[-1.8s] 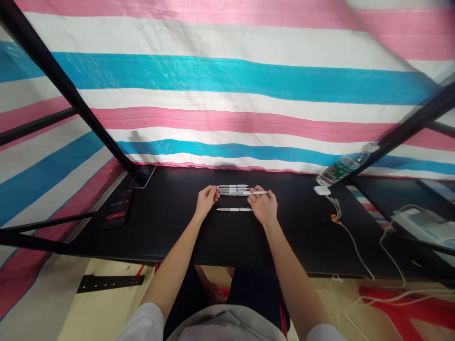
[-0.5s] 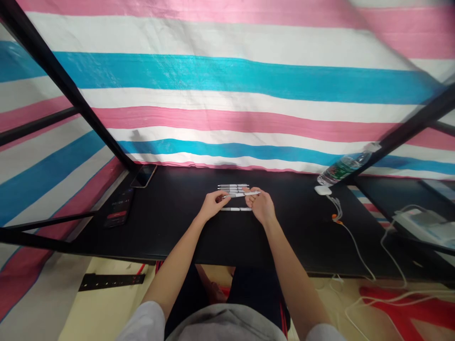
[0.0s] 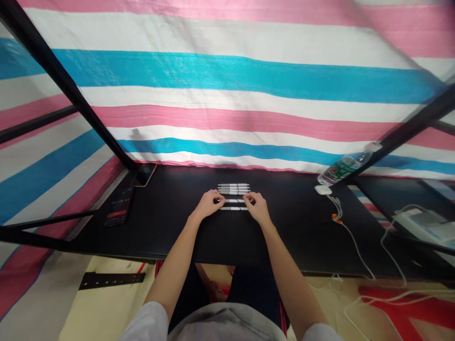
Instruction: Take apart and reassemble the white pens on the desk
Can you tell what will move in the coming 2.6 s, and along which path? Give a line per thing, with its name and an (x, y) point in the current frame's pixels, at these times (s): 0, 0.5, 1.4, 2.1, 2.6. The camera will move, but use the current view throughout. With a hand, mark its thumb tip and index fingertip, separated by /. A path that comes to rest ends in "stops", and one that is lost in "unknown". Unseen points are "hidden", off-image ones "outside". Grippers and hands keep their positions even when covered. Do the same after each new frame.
left hand: (226, 200)/(226, 203) (232, 210)/(233, 202) (219, 192)/(221, 191) (220, 196)/(222, 194) (225, 190)/(223, 192)
right hand: (245, 197)/(243, 200) (244, 199)/(243, 203) (250, 195)/(246, 200) (252, 193)/(250, 191) (256, 188)/(249, 191)

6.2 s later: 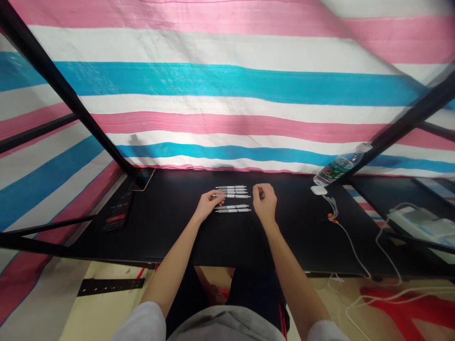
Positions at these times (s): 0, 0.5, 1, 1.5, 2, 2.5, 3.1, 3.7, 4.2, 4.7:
white pen: (233, 196) (233, 196) (231, 199) (230, 197) (231, 198) (229, 196) (228, 197) (228, 194) (229, 196) (251, 193)
left hand: (224, 197)/(225, 195) (225, 198)/(225, 196) (223, 194)/(220, 202) (225, 196)/(225, 194) (226, 197)/(225, 195) (225, 197)/(225, 197) (223, 194)/(223, 195) (216, 188)/(217, 190) (227, 199)/(228, 197) (213, 187)/(213, 189)
right hand: (256, 189)/(253, 194) (243, 195)/(240, 195) (241, 200)/(238, 199) (236, 199)/(234, 197) (238, 200)/(232, 196) (236, 200)/(231, 198) (237, 200)/(231, 197) (240, 199)/(233, 195) (235, 201)/(229, 196) (249, 194)/(249, 184)

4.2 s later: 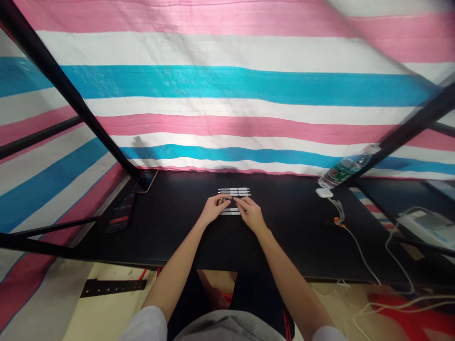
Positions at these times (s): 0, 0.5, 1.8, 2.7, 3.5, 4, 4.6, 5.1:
white pen: (232, 198) (255, 195) (248, 194) (236, 197) stops
left hand: (230, 201)/(231, 199) (216, 189)/(216, 190) (218, 190)/(217, 191) (222, 193)/(222, 193) (229, 200)/(229, 201) (229, 198)/(229, 201) (229, 200)/(230, 202) (229, 200)/(230, 197)
right hand: (238, 203)/(232, 198) (253, 196)/(252, 186) (251, 196)/(253, 194) (245, 201)/(239, 196) (238, 204)/(231, 198) (239, 204)/(232, 199) (237, 204)/(230, 198) (239, 203)/(234, 200)

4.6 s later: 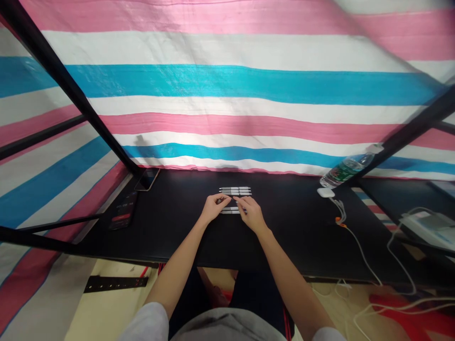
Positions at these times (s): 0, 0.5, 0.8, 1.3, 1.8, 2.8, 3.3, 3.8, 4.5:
white pen: (234, 198) (235, 197) (235, 199) (236, 197) (237, 198) (241, 197) (246, 198) stops
left hand: (231, 199)/(231, 201) (230, 198)/(231, 196) (230, 198)/(231, 199) (224, 193)/(226, 195) (228, 198)/(230, 197) (222, 191)/(225, 194) (221, 190)/(218, 195) (222, 189)/(223, 190) (226, 196)/(224, 193)
right hand: (239, 203)/(231, 197) (241, 202)/(236, 199) (240, 202)/(236, 199) (244, 200)/(239, 197) (243, 201)/(238, 199) (246, 199)/(241, 196) stops

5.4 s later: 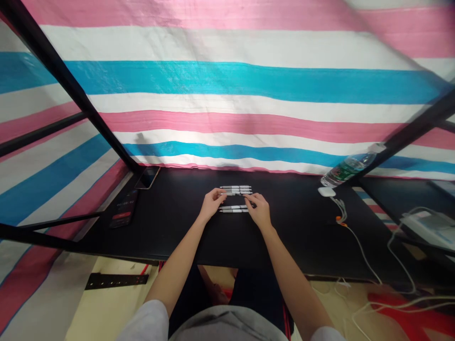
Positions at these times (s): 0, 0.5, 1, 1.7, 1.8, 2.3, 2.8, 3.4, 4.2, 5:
white pen: (237, 194) (235, 197) (238, 199) (236, 198) (236, 197) (240, 196) (240, 195) (241, 196) (240, 195) (247, 196)
right hand: (247, 198)/(242, 195) (244, 199)/(239, 197) (243, 201)/(240, 201) (244, 200)/(241, 199) (244, 199)/(242, 197) (251, 193)/(252, 196) (252, 193)/(252, 197) (253, 192)/(253, 196) (254, 192)/(253, 196) (265, 188)/(259, 191)

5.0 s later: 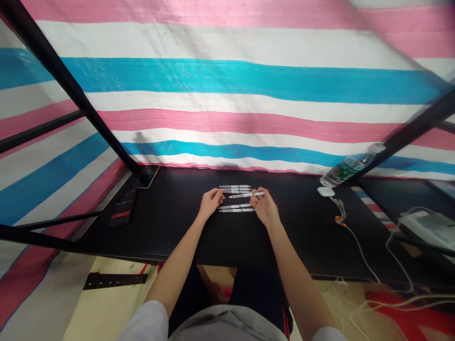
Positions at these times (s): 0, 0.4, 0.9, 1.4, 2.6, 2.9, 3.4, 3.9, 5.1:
white pen: (247, 195) (252, 193) (252, 193) (251, 193) (236, 202) stops
left hand: (224, 189)/(226, 193) (220, 188)/(222, 192) (220, 188)/(222, 192) (221, 188)/(224, 193) (233, 206)/(233, 200) (234, 212)/(236, 203) (232, 203)/(233, 196) (219, 190)/(222, 193) (221, 192)/(222, 190)
right hand: (265, 187)/(259, 191) (272, 188)/(262, 190) (270, 190)/(265, 189) (269, 190)/(263, 188) (249, 200)/(245, 201) (250, 201)/(246, 201) (253, 199)/(248, 199) (253, 197)/(250, 193) (251, 196)/(247, 191)

